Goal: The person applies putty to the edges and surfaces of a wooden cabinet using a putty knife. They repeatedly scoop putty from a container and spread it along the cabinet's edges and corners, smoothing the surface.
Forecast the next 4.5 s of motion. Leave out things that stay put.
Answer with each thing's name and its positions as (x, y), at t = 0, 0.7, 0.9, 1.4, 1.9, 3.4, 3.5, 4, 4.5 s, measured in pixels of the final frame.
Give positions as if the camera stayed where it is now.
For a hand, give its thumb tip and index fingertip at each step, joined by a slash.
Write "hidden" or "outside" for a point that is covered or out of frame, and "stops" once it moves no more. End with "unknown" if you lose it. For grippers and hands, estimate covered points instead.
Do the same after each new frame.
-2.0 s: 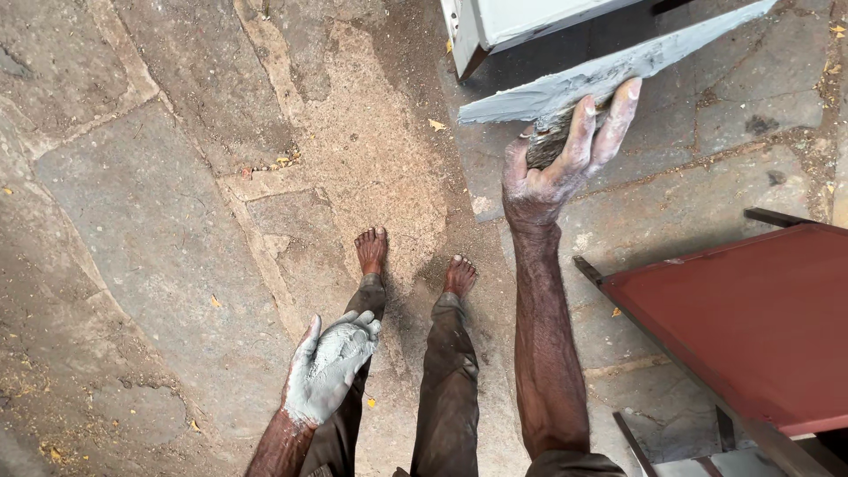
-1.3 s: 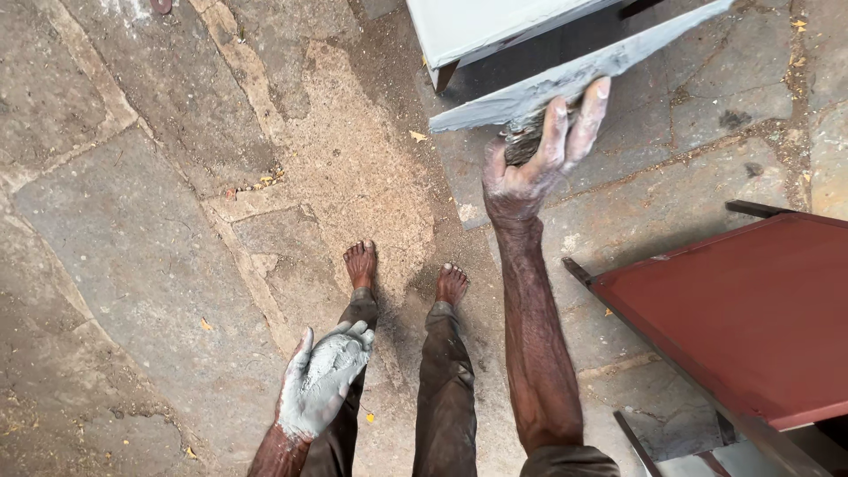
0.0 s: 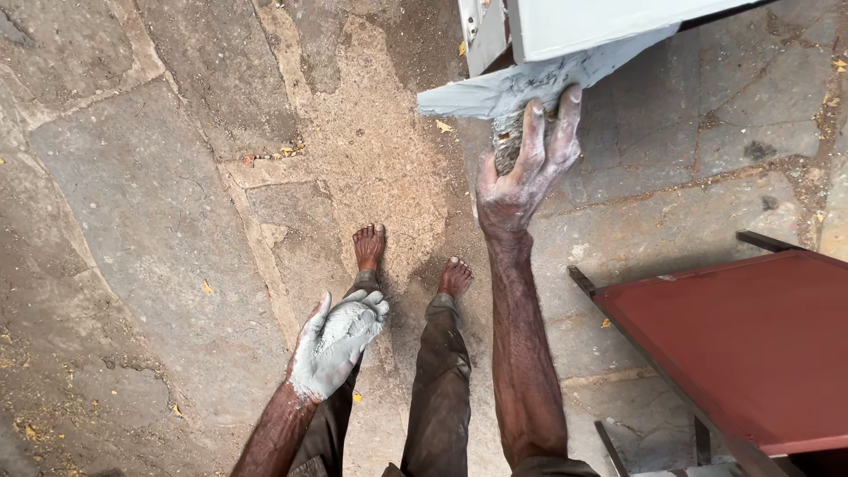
wide putty knife with wooden handle: (527, 101) (626, 79) (621, 72) (617, 94) (583, 143) (531, 166) (430, 226) (569, 381) (405, 401)
lump of grey putty: (344, 333) (347, 328) (346, 328) (361, 325) (359, 303) (346, 349) (338, 347) (316, 353) (361, 337)
left hand: (323, 295)/(363, 294) (324, 290)/(365, 288) (323, 290)/(365, 287) (335, 286)/(376, 286) (328, 272)/(367, 258) (297, 329)/(345, 302) (286, 327)/(338, 294) (223, 322)/(333, 278) (252, 311)/(379, 267)
right hand: (490, 137)/(544, 99) (558, 113)/(656, 79) (560, 110)/(647, 74) (556, 156)/(644, 107) (537, 188)/(585, 144) (602, 200)/(533, 173) (515, 274)/(449, 246) (601, 438)/(547, 397) (439, 472)/(414, 419)

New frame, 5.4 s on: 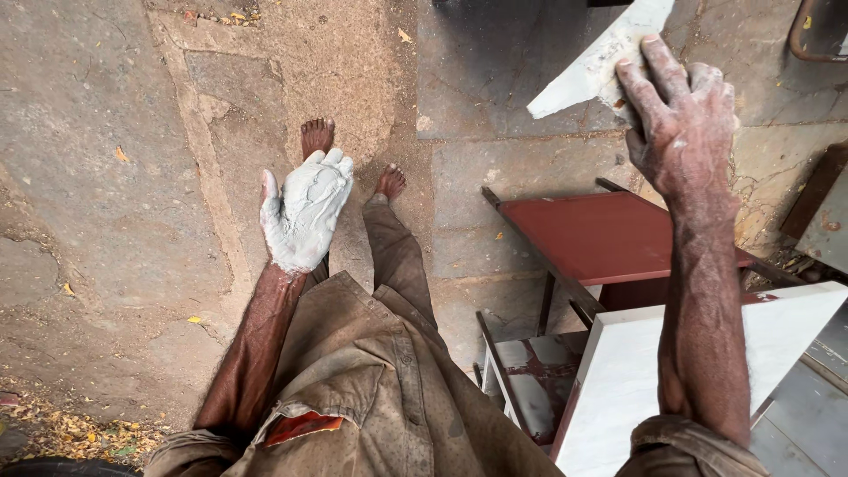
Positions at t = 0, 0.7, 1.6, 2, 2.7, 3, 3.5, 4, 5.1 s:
wide putty knife with wooden handle: (612, 73) (481, 227) (559, 31) (520, 75) (531, 240) (565, 316) (652, 214) (658, 199) (742, 34)
lump of grey putty: (314, 199) (347, 171) (295, 197) (311, 190) (524, 216) (562, 291) (615, 183) (605, 148) (472, 164)
left hand: (260, 172)/(319, 151) (284, 134)/(374, 120) (248, 163)/(306, 158) (272, 147)/(329, 142) (551, 193)/(562, 154) (621, 255)/(610, 198) (630, 101)/(690, 142) (706, 99)/(633, 121) (471, 123)/(488, 143)
right hand: (630, 120)/(623, 71) (482, 257)/(472, 225) (528, 72)/(580, 39) (501, 114)/(540, 72) (546, 270)/(531, 225) (627, 334)/(562, 311) (593, 267)/(670, 219) (641, 260)/(663, 201) (703, 52)/(779, 41)

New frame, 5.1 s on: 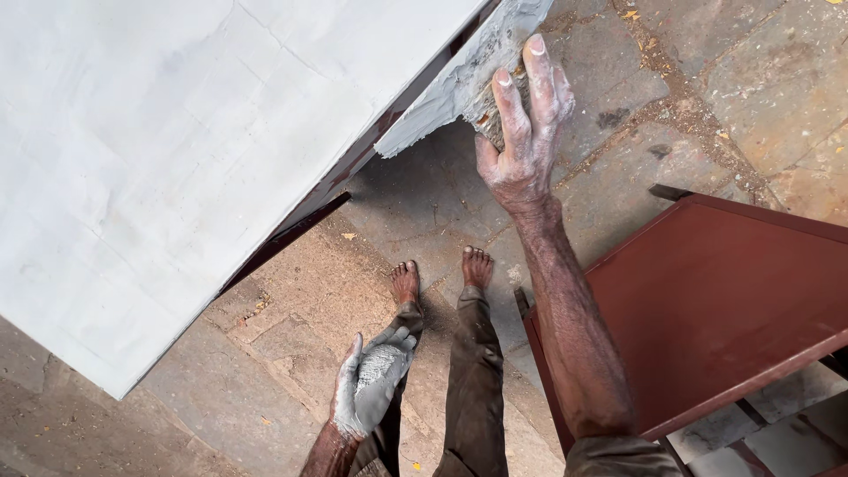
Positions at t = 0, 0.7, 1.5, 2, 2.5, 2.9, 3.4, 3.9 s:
wide putty knife with wooden handle: (482, 90) (463, 127) (479, 96) (504, 117) (468, 100) (525, 220) (403, 344) (623, 407)
lump of grey putty: (379, 371) (385, 361) (395, 354) (396, 345) (393, 345) (366, 305) (388, 257) (439, 269)
left hand: (355, 335)/(391, 332) (361, 323)/(395, 321) (373, 316)/(403, 314) (371, 312)/(403, 306) (370, 310)/(401, 305) (324, 290)/(369, 251) (335, 214)/(429, 209) (410, 208)/(501, 252)
right hand: (487, 118)/(506, 77) (440, 159)/(470, 128) (463, 120)/(494, 85) (472, 154)/(509, 114) (463, 131)/(475, 89) (528, 289)/(507, 241) (409, 419)/(418, 373) outside/(600, 400)

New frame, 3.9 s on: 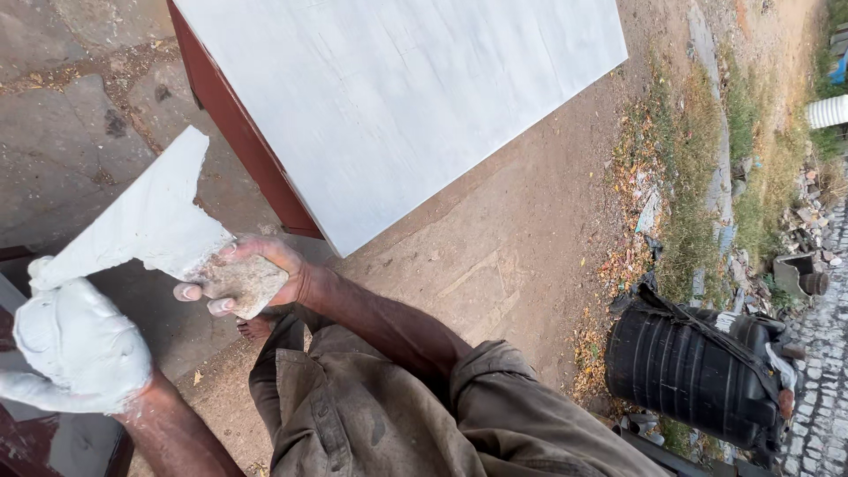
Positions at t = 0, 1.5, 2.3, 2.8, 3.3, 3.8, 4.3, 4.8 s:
wide putty knife with wooden handle: (170, 236) (4, 350) outside (209, 352) (129, 380) (276, 436) (376, 422) outside
lump of grey putty: (80, 338) (225, 476) (171, 471) outside outside (240, 466) (338, 438) outside
left hand: outside/(77, 287) outside/(178, 453) outside/(124, 451) outside outside outside/(6, 474) outside outside
right hand: (230, 261)/(178, 245) (66, 377)/(8, 341) outside (210, 324)/(202, 345) (189, 372)/(118, 360) (305, 377)/(280, 437) (388, 370)/(423, 426) (458, 450)/outside

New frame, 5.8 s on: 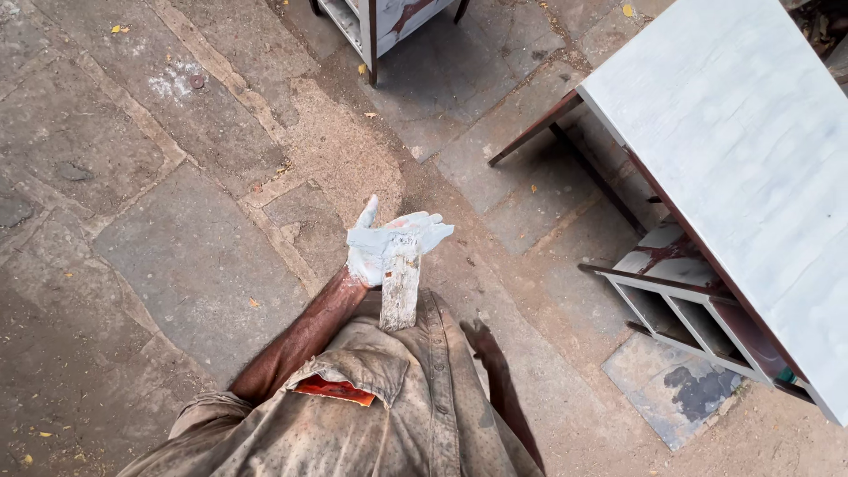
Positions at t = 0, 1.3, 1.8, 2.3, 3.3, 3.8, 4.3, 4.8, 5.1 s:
wide putty knife with wooden handle: (401, 258) (397, 287) (398, 279) (409, 297) (489, 365) outside outside outside outside
lump of grey putty: (395, 245) hidden hidden hidden hidden (555, 462) outside outside outside
left hand: (369, 195)/(427, 209) (390, 236)/(437, 272) (418, 228)/(450, 270) (428, 243)/(456, 290) (517, 325)/(525, 373) (598, 449)/outside outside outside outside
right hand: (467, 303)/(474, 295) outside unknown

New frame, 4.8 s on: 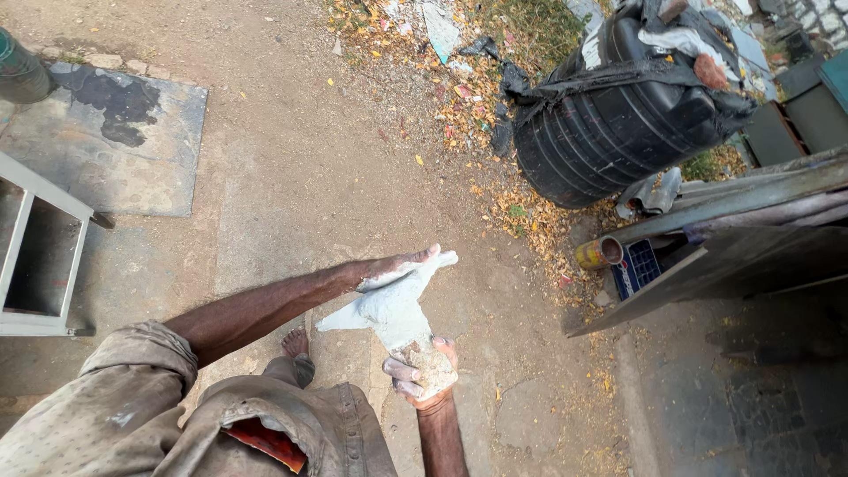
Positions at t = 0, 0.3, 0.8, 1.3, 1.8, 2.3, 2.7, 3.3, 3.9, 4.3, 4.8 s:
wide putty knife with wooden handle: (401, 322) (437, 429) outside outside outside outside outside outside outside outside outside
lump of grey putty: (392, 302) (452, 399) outside outside outside outside outside outside outside outside outside
left hand: (393, 247)/(422, 261) (464, 280)/(495, 273) outside outside outside outside outside outside outside outside outside
right hand: (435, 338)/(406, 332) outside/(415, 461) outside outside outside outside outside outside outside outside outside

